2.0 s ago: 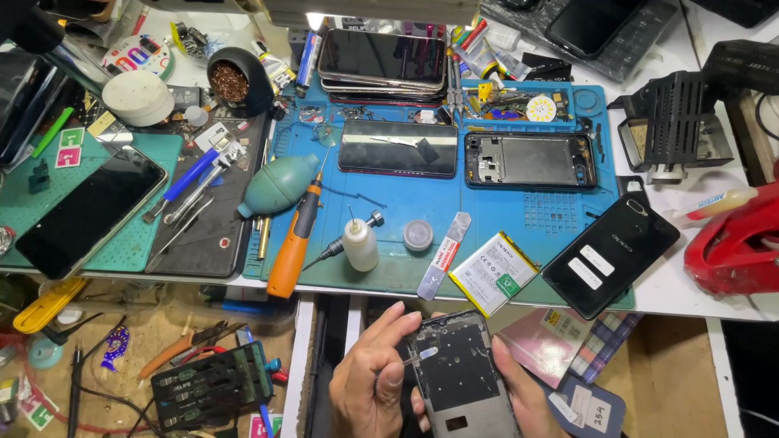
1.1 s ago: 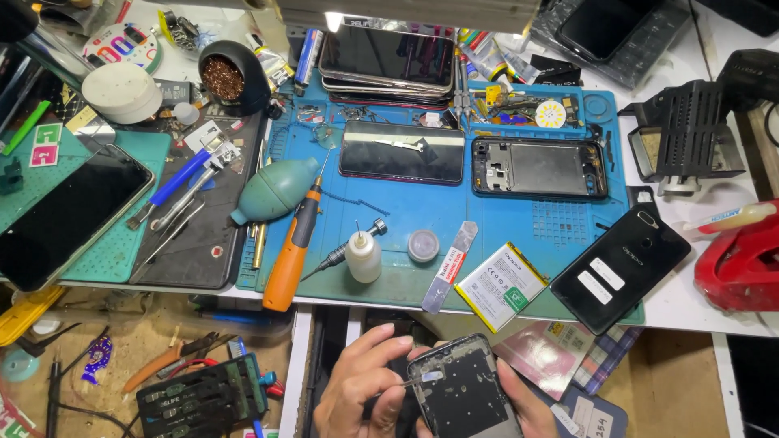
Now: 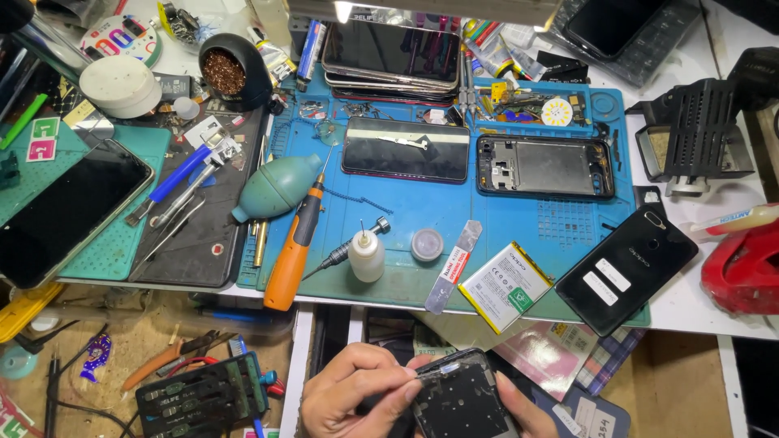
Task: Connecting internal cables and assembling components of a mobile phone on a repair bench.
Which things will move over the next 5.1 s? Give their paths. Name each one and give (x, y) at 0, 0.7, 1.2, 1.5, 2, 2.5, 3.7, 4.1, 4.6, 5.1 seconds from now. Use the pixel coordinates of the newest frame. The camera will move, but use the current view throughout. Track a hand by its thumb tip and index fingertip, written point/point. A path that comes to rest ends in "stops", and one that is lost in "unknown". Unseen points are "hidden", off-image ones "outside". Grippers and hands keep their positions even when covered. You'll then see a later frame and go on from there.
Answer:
thin white-tipped swab: (438, 371) (432, 373) (425, 374) (399, 380) (402, 378) (408, 381) (429, 377) stops
left hand: (419, 382)/(414, 371) (413, 376)/(409, 374) (411, 388)/(404, 380) (383, 384)/(378, 384) (376, 378)/(378, 382) (408, 379)/(399, 379) (409, 378)/(409, 375) (408, 375)/(407, 380) (405, 377)/(401, 389) (403, 375)/(399, 388)
right hand: (501, 360)/(424, 353) (500, 375)/(425, 364) (493, 363)/(416, 371) (496, 355)/(420, 377) (502, 358)/(420, 363) (493, 360)/(424, 369) (497, 368)/(427, 358) (493, 372)/(426, 362) (492, 376)/(421, 371) (490, 379)/(422, 370)

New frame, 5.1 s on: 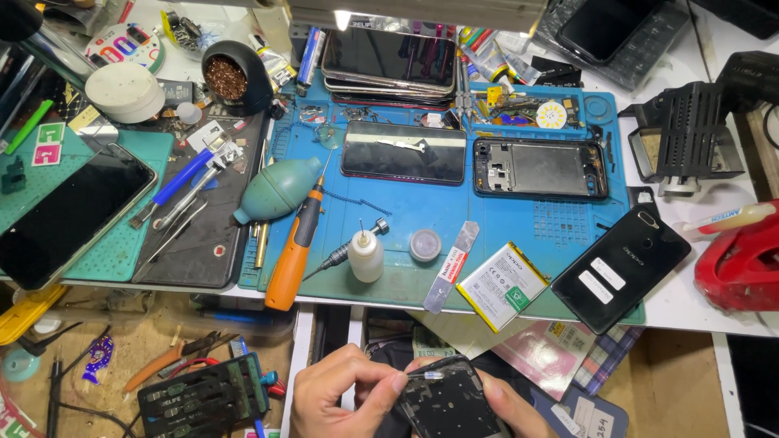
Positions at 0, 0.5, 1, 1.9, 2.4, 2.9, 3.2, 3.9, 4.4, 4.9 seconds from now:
black and grey phone frame: (449, 403) (448, 401) (447, 401) (453, 392) (448, 383) (457, 380) (456, 380) (447, 378) stops
thin white-tipped swab: (422, 376) (422, 374) (420, 376) (349, 390) (356, 366) (373, 359) (373, 357) (410, 363) (424, 370) (422, 367)
left hand: (402, 373)/(398, 386) (403, 372)/(399, 382) (398, 374)/(394, 383) (316, 366)/(326, 396) (331, 358)/(338, 362) (363, 372)/(352, 362) (363, 371)/(355, 343) (387, 357)/(393, 347) (401, 356)/(410, 356) (401, 356)/(410, 355)
right hand: (487, 377)/(421, 369) (486, 371)/(420, 366) (486, 371)/(419, 368) (487, 359)/(452, 352) (485, 352)/(423, 356) (491, 349)/(438, 343) (493, 349)/(437, 345) (486, 349)/(428, 338) (478, 361)/(409, 358) (476, 364)/(407, 360)

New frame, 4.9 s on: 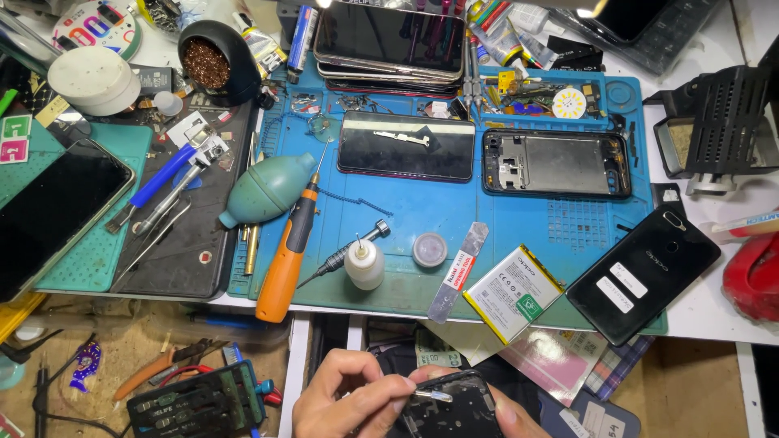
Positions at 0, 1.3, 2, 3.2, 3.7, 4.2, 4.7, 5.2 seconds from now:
black and grey phone frame: (452, 410) (460, 407) outside (500, 432) outside outside outside outside
teal rubber air blower: (268, 190) (268, 190) (268, 190) (268, 190) (251, 152) outside outside outside
thin white-tipped swab: (430, 394) (391, 356) hidden hidden hidden hidden hidden hidden
left hand: (407, 381)/(416, 380) (370, 370)/(378, 353) (430, 408)/(425, 423) (284, 248)/(265, 209) (269, 190)/(225, 121) outside outside outside
right hand: (491, 396)/(413, 383) (505, 380)/(421, 368) (503, 407)/(427, 361) (537, 360)/(443, 374) (538, 400)/(448, 353) (507, 399)/(438, 354) (516, 407)/(446, 398) (518, 412)/(443, 380)

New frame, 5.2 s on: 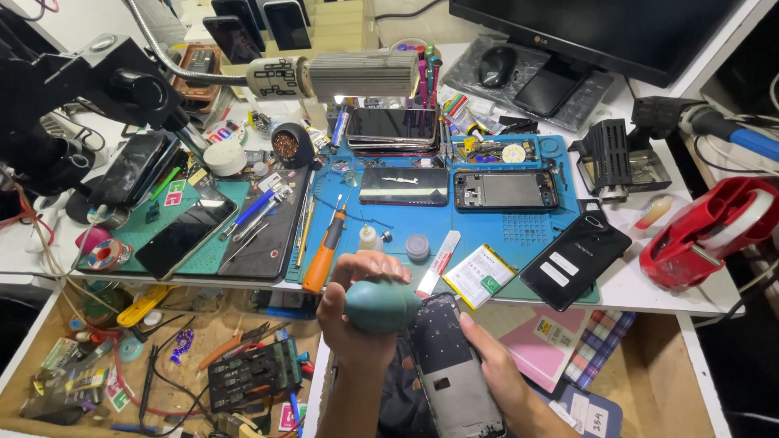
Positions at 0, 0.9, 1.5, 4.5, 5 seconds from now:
black and grey phone frame: (453, 367) (452, 370) (453, 370) hidden (444, 329)
left hand: (333, 288)/(374, 282) (345, 282)/(361, 305) (352, 281)/(371, 304) unknown
right hand: (461, 315)/(420, 309) (459, 316)/(417, 328) (459, 315)/(417, 332) unknown

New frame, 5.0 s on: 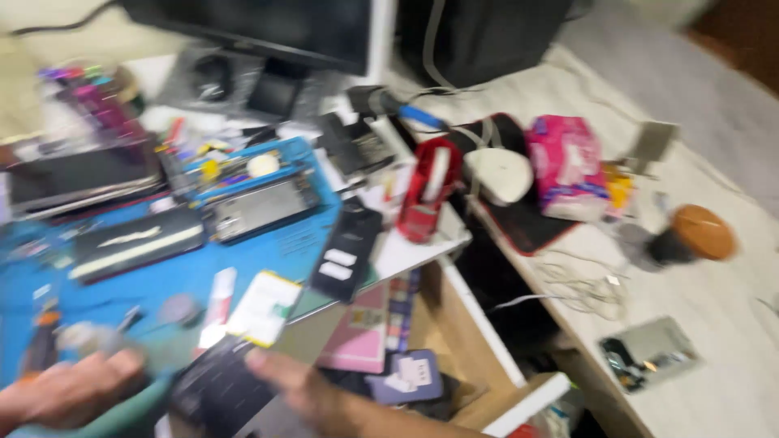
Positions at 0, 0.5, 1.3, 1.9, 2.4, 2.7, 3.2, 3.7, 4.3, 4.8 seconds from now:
black and grey phone frame: (231, 395) (260, 397) (258, 399) (260, 395) (257, 396) (255, 398) (258, 398) (259, 400) (275, 374) (268, 376)
teal rubber air blower: hidden (179, 363) (188, 359) (171, 355) (182, 351) (166, 348) (165, 352) (175, 360) outside (16, 296)
right hand: (254, 359)/(223, 361) (264, 326)/(208, 399) (255, 333)/(212, 353) (259, 329)/(223, 341) (256, 331)/(211, 353) (255, 331)/(214, 348) (255, 332)/(219, 346) (257, 331)/(207, 364) (285, 310)/(229, 335) (282, 314)/(237, 290)

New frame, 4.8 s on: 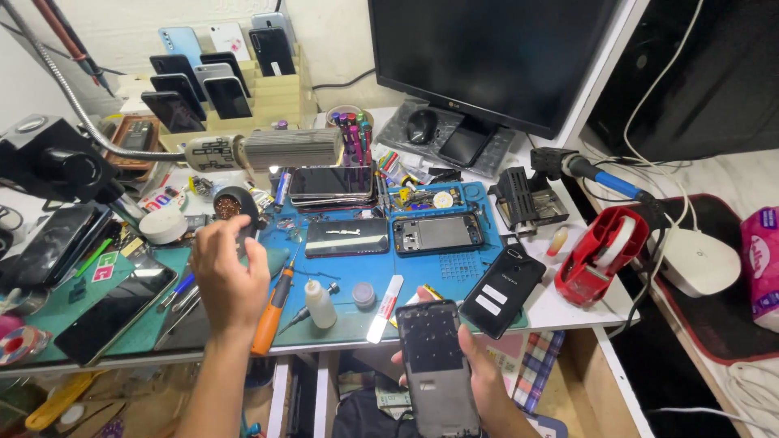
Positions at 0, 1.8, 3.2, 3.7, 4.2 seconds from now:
black and grey phone frame: (437, 370) hidden hidden hidden (408, 349)
thin white-tipped swab: hidden hidden hidden outside (240, 366)
left hand: (253, 246)/(255, 227) outside outside outside (230, 370)/(245, 376)

